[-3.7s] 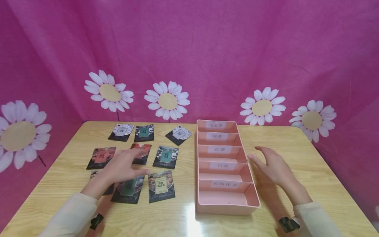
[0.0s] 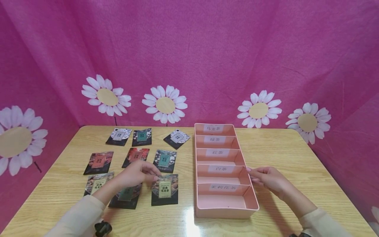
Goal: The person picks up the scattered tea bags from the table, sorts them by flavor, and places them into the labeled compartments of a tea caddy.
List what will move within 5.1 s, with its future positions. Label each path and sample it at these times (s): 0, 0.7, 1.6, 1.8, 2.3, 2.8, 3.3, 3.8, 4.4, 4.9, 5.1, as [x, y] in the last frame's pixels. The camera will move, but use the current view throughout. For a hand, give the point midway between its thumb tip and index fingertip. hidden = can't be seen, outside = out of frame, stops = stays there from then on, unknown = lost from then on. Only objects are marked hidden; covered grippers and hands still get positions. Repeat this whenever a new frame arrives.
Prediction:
black tea bag with yellow label: [165, 190] [169, 183] [173, 174] [174, 171] [176, 166] [179, 151] [185, 140] [194, 128] [207, 121] [208, 122] [209, 125]
left hand: [163, 174] [166, 168] [168, 160] [169, 159] [170, 154] [173, 141] [180, 129] [188, 118] [202, 111] [202, 112] [204, 115]

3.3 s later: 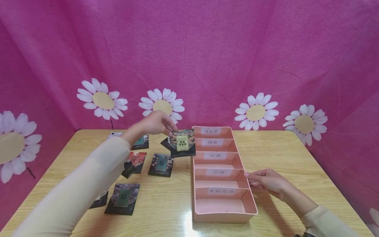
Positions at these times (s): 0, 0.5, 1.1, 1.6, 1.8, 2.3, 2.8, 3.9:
black tea bag with yellow label: [182, 143] [192, 131] [204, 124] [205, 125] [207, 127] [210, 136] stops
left hand: [177, 132] [186, 121] [200, 114] [199, 114] [201, 118] [206, 130] [204, 126] [171, 150]

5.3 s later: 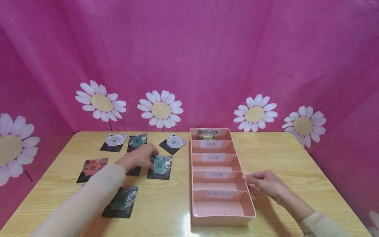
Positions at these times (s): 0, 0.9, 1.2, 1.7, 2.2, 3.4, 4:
floral tea bag with teal label: [160, 167] [162, 168] [161, 169] [164, 169] [168, 170] [168, 168] [171, 168]
left hand: [161, 159] [162, 157] [161, 157] [165, 154] [166, 156] [165, 154] [166, 153]

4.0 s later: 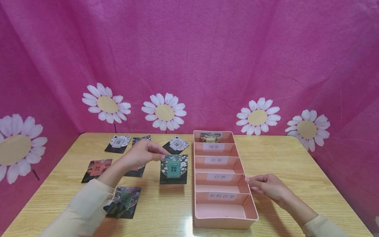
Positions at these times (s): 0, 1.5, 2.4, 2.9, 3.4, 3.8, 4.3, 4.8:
floral tea bag with teal label: [174, 169] [206, 184] [222, 205] [224, 208] [220, 208] stops
left hand: [169, 154] [199, 165] [214, 188] [216, 196] [209, 185] [179, 178] [142, 177] [131, 185]

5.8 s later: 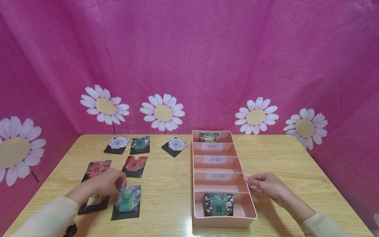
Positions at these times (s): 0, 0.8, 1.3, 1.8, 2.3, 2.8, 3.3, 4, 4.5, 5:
dark tea bag with green label: [126, 202] [143, 194] [147, 192] [153, 184] [160, 178] [169, 171] [176, 161] [194, 147] [204, 141] [209, 142]
left hand: [128, 189] [143, 178] [147, 176] [154, 169] [160, 163] [167, 156] [173, 147] [190, 134] [200, 129] [206, 130]

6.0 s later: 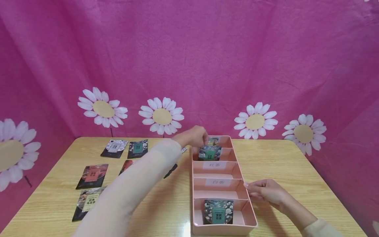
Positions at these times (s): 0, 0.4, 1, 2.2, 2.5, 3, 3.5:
white and black tea bag: [175, 151] [175, 151] [175, 151] [173, 155] [170, 164] [170, 174] [168, 175]
left hand: [205, 144] [206, 146] [199, 142] [172, 162] [170, 174] [173, 181] [166, 162]

